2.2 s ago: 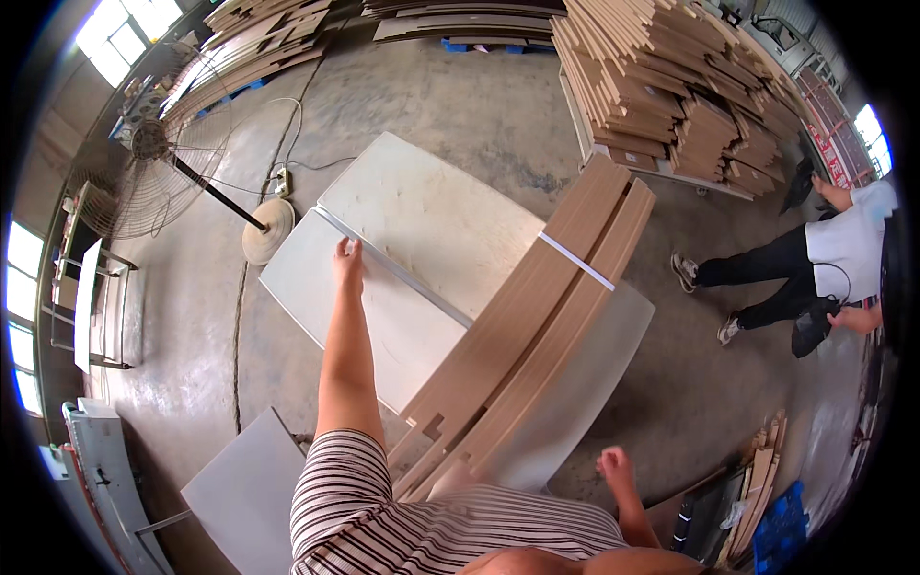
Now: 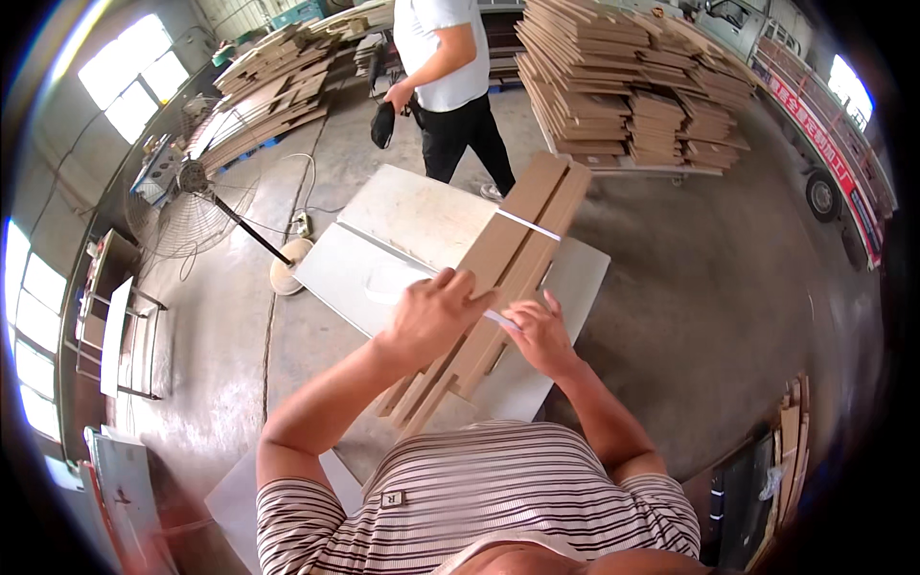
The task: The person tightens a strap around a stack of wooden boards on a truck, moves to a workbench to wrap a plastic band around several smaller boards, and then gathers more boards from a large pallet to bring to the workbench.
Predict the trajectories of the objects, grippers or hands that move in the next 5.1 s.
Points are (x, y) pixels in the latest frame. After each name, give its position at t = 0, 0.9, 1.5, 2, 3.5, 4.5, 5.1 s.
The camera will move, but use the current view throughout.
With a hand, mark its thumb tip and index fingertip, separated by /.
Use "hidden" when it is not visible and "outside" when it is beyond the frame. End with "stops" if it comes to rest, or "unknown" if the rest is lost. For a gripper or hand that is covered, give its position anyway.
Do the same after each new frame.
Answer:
white plastic strap: (496, 316) (407, 282) (439, 248) (467, 267) (504, 280) (493, 290) (495, 293)
left hand: (461, 301)/(487, 289) (269, 175)/(275, 156) (303, 197)/(312, 173) (342, 233)/(354, 199) (437, 266)/(444, 249) (433, 410)/(404, 382) (440, 429)/(399, 387)
right hand: (512, 329)/(513, 309) (557, 318)/(548, 323) (540, 314)/(535, 319) (529, 320)/(524, 320) (537, 325)/(542, 310) (530, 340)/(529, 329) (524, 312)/(527, 303)

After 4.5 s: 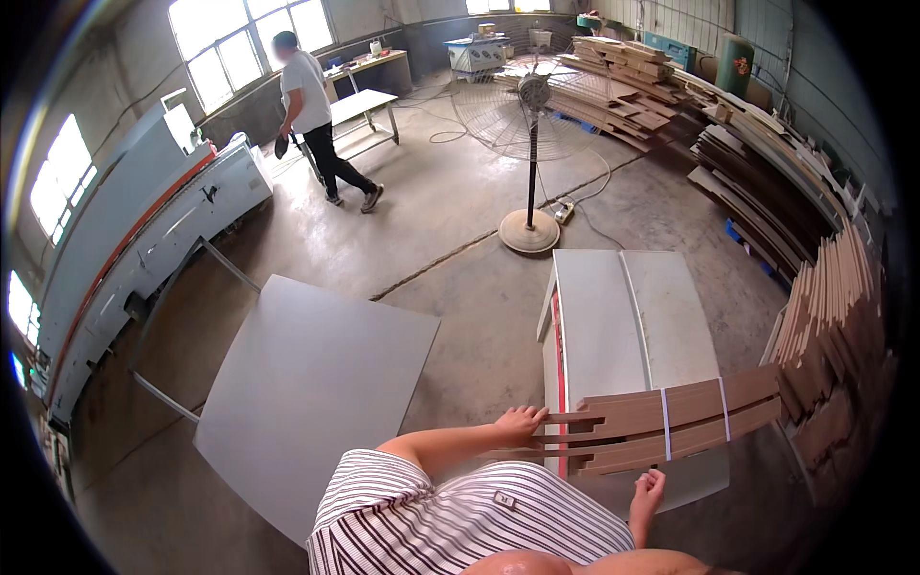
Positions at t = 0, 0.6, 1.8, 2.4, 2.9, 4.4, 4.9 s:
bundle of long notched boards: (664, 423) (668, 429) (642, 430) (598, 452) (559, 452) outside outside
white plastic strap: (666, 424) (665, 427) (647, 431) (600, 457) (594, 432) outside outside
left hand: (539, 446)/(547, 407) (527, 463)/(546, 409) (504, 472)/(525, 421) (464, 537)/(462, 489) (475, 545)/(461, 507) outside outside
right hand: (643, 480)/(650, 472) (664, 460)/(672, 456) (709, 414)/(711, 413) (662, 405)/(673, 406) (638, 394)/(644, 396) outside outside

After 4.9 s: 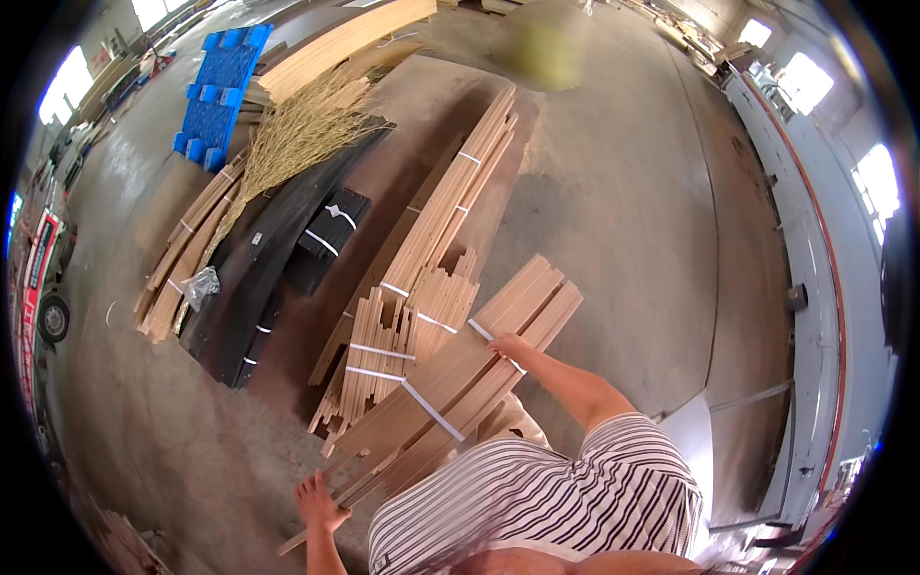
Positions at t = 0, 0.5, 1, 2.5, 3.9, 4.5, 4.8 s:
bundle of long notched boards: (446, 388) (448, 281) (447, 187) hidden hidden hidden hidden
white plastic strap: (431, 410) (442, 299) (446, 188) hidden hidden hidden hidden
left hand: (347, 510)/(316, 472) (397, 405)/(363, 374) (420, 289)/(402, 261) outside unknown
right hand: (486, 346)/(492, 350) (469, 250)/(472, 249) (470, 181)/(470, 180) (349, 472)/(349, 469) outside/(214, 570) outside unknown

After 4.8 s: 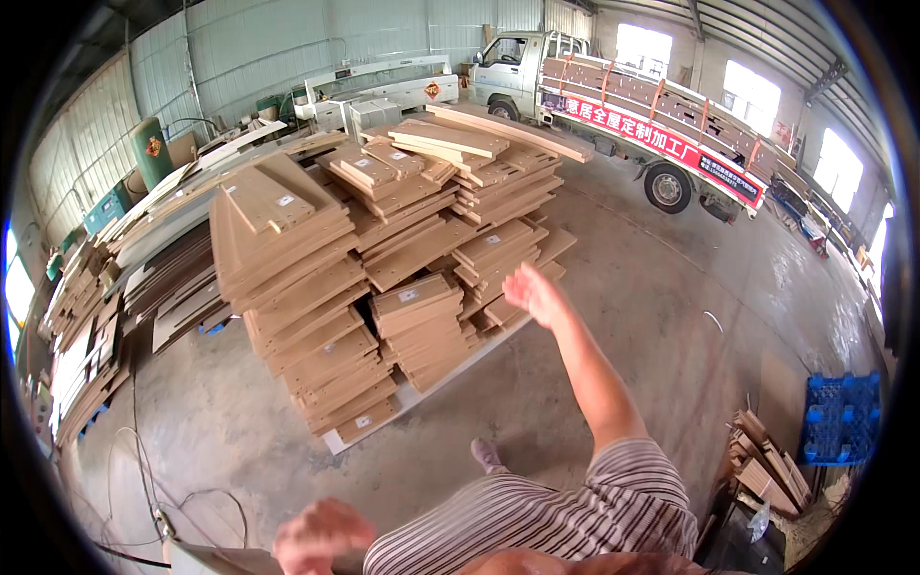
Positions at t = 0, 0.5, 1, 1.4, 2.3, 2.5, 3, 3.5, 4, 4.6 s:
pair of narrow labeled boards: (266, 198) (266, 198) (266, 198) (266, 198) (278, 201) (304, 220) (329, 234) (317, 267) (266, 496) hidden
left hand: (307, 567)/(321, 505) (375, 431)/(381, 436) (378, 429)/(386, 429) (385, 466)/(390, 465) (274, 263)/(291, 268) (283, 259)/(303, 262) (327, 248)/(339, 250) (357, 287)/(346, 289) (268, 502)/(266, 493) outside
right hand: (524, 263)/(516, 272) (485, 146)/(497, 159) (392, 166)/(395, 161) (274, 234)/(285, 209) (324, 237)/(327, 215) (370, 248)/(371, 223) (372, 228)/(371, 243) (406, 295)/(390, 299) (355, 370)/(338, 352) (479, 429)/(481, 421)

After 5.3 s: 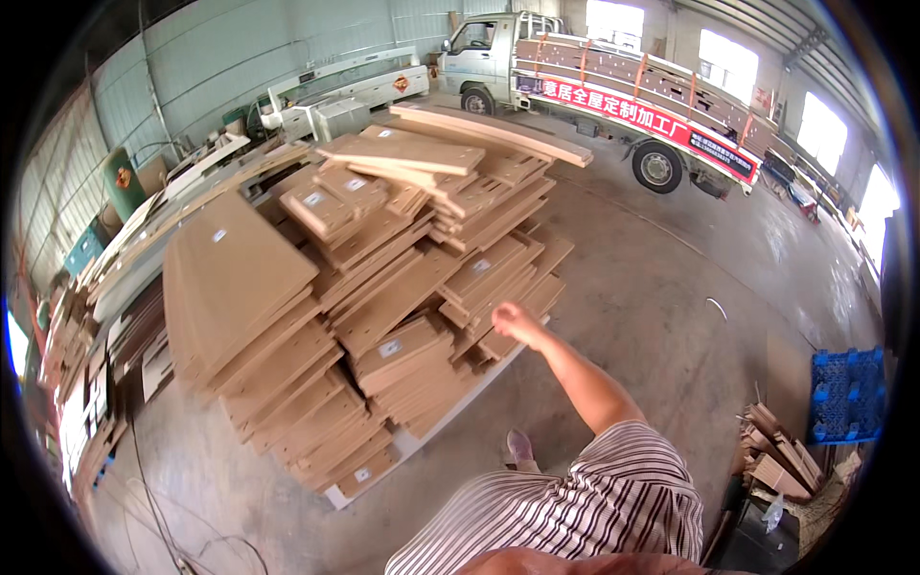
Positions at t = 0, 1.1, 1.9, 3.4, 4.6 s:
long narrow wooden planks: (496, 134) (522, 122) (572, 139) outside hidden
left hand: (308, 550)/(298, 554) (467, 323)/(470, 326) (618, 188)/(607, 188) outside outside
right hand: (492, 314)/(494, 317) (587, 164)/(585, 165) (712, 296)/(698, 283) outside (436, 362)/(438, 365)

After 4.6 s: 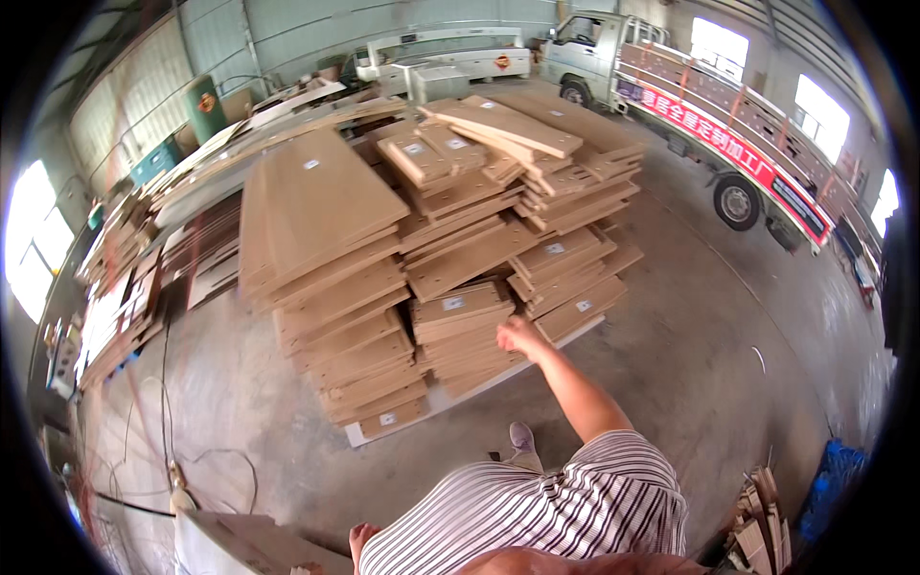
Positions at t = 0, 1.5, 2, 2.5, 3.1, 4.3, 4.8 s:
small stack of short drilled boards: (503, 126) (519, 132) (541, 134) (483, 145) (352, 185) (511, 96) (511, 96)
pair of long and short drilled boards: (554, 137) (554, 137) (554, 137) (554, 137) (529, 165) (576, 147) (576, 183)
left hand: (366, 524)/(368, 525) (516, 139)/(525, 158) (540, 150)/(542, 156) (446, 193)/(438, 195) (311, 217)/(312, 224) (523, 210)/(519, 212) (591, 179)/(577, 178)
right hand: (498, 326)/(498, 329) (554, 154)/(555, 157) (579, 155)/(564, 155) (569, 207)/(552, 197) (565, 183)/(558, 186) (632, 157)/(622, 161) (623, 234)/(602, 228)

